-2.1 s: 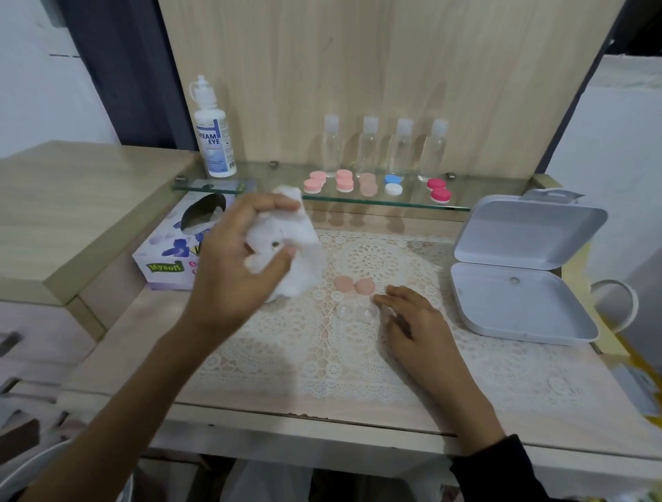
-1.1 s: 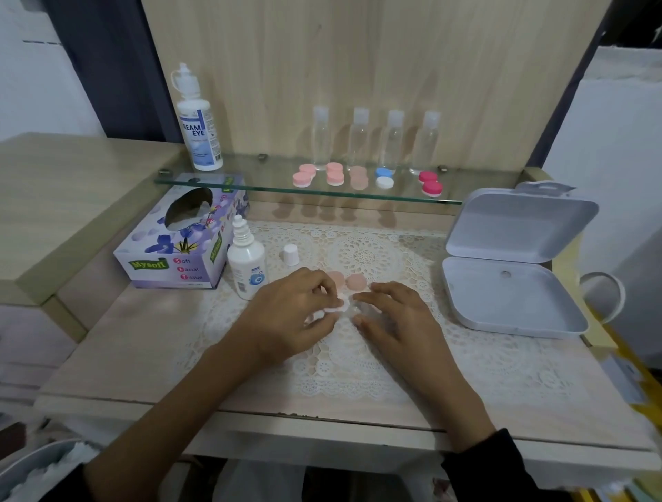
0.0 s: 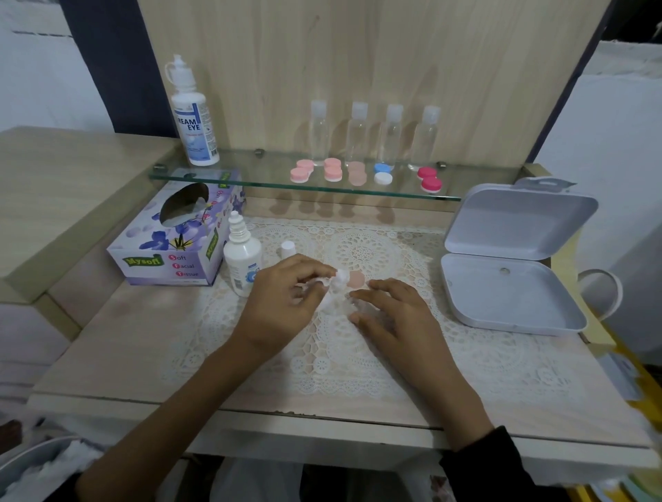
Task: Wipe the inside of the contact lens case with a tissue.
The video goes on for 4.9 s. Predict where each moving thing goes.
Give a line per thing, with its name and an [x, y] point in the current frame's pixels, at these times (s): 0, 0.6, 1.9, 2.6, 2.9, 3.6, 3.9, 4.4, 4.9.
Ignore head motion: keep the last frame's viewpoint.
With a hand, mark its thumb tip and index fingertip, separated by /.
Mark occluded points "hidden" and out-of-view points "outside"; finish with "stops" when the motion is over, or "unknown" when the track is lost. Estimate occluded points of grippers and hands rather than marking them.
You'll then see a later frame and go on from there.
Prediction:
white tissue: [334, 281] [336, 296] [336, 278] [396, 278] [359, 300] [360, 307] [360, 306] [361, 301] [360, 307]
left hand: [325, 281]/[340, 272] [337, 312]/[330, 302] [340, 272]/[336, 266] [334, 301]/[336, 281] [346, 311]/[344, 291] [347, 307]/[344, 290] [343, 309]/[343, 289] [342, 308]/[343, 288] [347, 311]/[343, 290]
right hand: [356, 313]/[351, 294] [357, 313]/[353, 293] [356, 301]/[360, 269] [391, 282]/[389, 277] [366, 297]/[359, 291] [361, 307]/[352, 301] [362, 310]/[352, 304] [359, 302]/[354, 299] [360, 309]/[355, 306]

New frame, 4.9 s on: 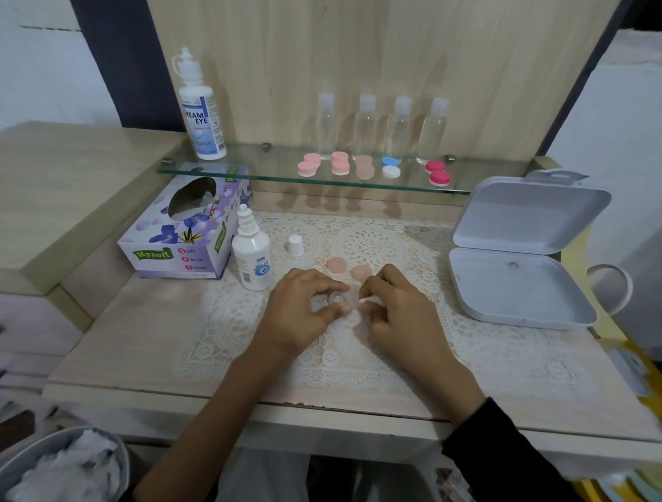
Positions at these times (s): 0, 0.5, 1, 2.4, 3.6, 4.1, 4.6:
white tissue: [368, 300] [370, 299] [377, 311] [365, 294] [385, 275] [364, 293] [381, 280]
left hand: [356, 305]/[351, 283] [355, 307]/[352, 286] [356, 309]/[352, 288] [355, 313]/[357, 281] [355, 301]/[348, 295] [361, 298]/[352, 285] [351, 302]/[350, 262]
right hand: [368, 303]/[363, 300] [365, 296]/[359, 293] [364, 306]/[369, 311] [379, 289]/[358, 289] [393, 271]/[377, 262] [369, 291]/[357, 284] [388, 277]/[376, 268]

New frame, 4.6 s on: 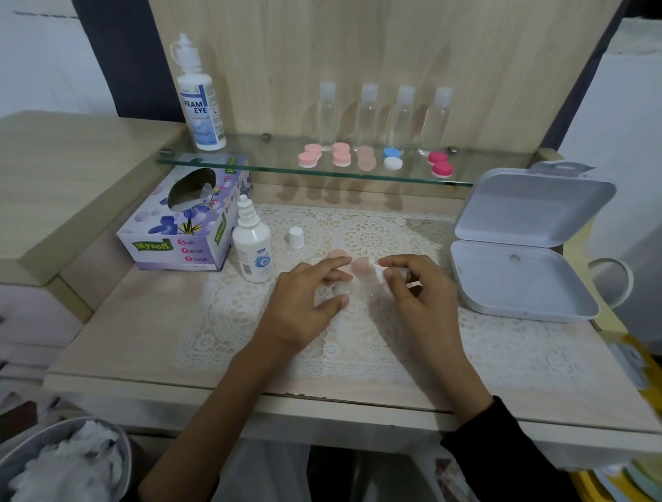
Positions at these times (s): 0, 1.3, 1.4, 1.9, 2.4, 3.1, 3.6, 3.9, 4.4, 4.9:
white tissue: [383, 272] [360, 278] [354, 280] [365, 267] [378, 269] [359, 265] [353, 261] [357, 267] [374, 278] [377, 295]
clear contact lens case: [354, 288] [349, 289] [344, 289] [348, 279] [349, 276] [348, 279] [343, 279] [344, 275] [351, 269] [357, 278]
left hand: [352, 294]/[351, 254] [354, 299]/[353, 275] [352, 296]/[349, 271] [348, 287]/[344, 265] [345, 283]/[340, 256] [350, 291]/[349, 262] [349, 288]/[343, 255] [344, 286]/[340, 254] [338, 267]/[344, 276] [355, 279]/[347, 251]
right hand: [389, 270]/[377, 260] [369, 286]/[363, 282] [362, 289]/[356, 285] [369, 276]/[364, 271] [378, 275]/[371, 267] [368, 272]/[360, 267] [355, 276]/[351, 265] [364, 277]/[358, 272] [372, 273]/[366, 257] [372, 275]/[372, 281]

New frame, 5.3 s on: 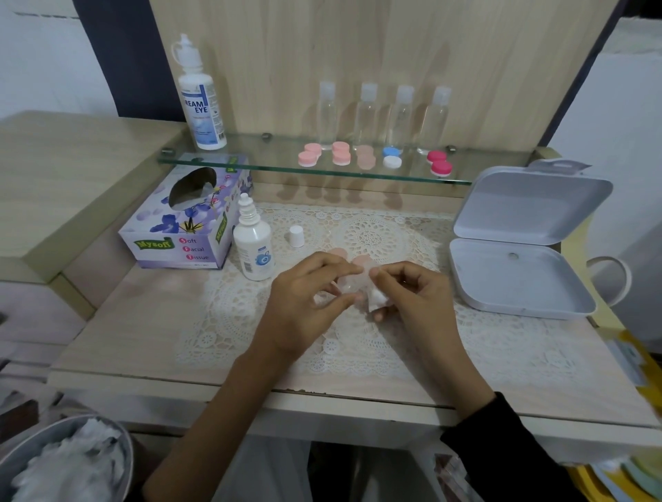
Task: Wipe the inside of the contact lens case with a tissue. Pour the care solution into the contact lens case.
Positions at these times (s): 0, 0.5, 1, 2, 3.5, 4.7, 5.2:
white tissue: [376, 295] [360, 270] [377, 286] [373, 280] [383, 286] [69, 438] [8, 486]
left hand: [361, 294]/[359, 265] [351, 285]/[348, 262] [352, 289]/[353, 266] [355, 285]/[353, 258] [356, 295]/[349, 276] outside outside
right hand: [373, 273]/[370, 277] [362, 287]/[359, 273] [361, 289]/[364, 288] [381, 273]/[369, 271] [380, 271]/[375, 271] [55, 430]/[49, 418] outside

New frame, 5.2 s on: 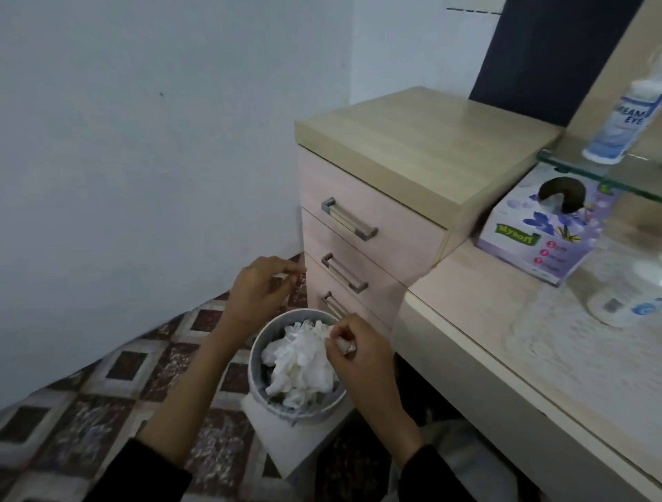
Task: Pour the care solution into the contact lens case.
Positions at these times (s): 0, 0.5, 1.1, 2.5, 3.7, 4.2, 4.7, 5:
small white solution bottle: [628, 295] [628, 295] [628, 295] [628, 295] [660, 350] outside outside outside
left hand: [293, 277]/[304, 269] [286, 330]/[298, 319] [353, 264]/[364, 253] outside [624, 356]/outside [612, 346]/outside [618, 340]/outside [620, 343]/outside
right hand: [328, 337]/[332, 339] [323, 354]/[310, 341] [377, 305]/[365, 281] outside outside stops

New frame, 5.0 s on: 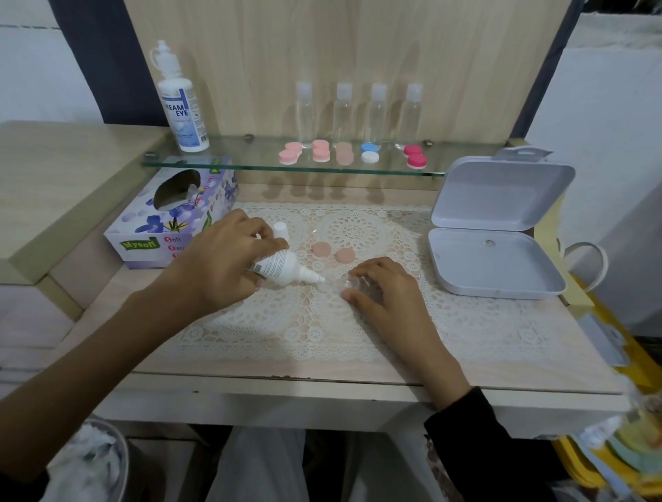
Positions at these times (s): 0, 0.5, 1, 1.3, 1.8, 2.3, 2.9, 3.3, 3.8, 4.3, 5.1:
small white solution bottle: [278, 266] [279, 267] [289, 261] [302, 265] [309, 263] [308, 264] [288, 268] [251, 245] stops
peach lens case cap: [321, 249] [321, 249] [321, 249] [321, 249] [321, 249] [321, 249] [321, 249] [321, 249] [321, 249] [323, 260] [326, 279]
left hand: [252, 286]/[279, 246] [251, 287]/[278, 247] [274, 282]/[288, 235] [279, 282]/[306, 241] [274, 274]/[309, 241] [274, 273]/[308, 241] [288, 288]/[287, 246] [271, 262]/[247, 234] [262, 259]/[228, 225] [318, 249]/[336, 226] [328, 278]/[336, 259]

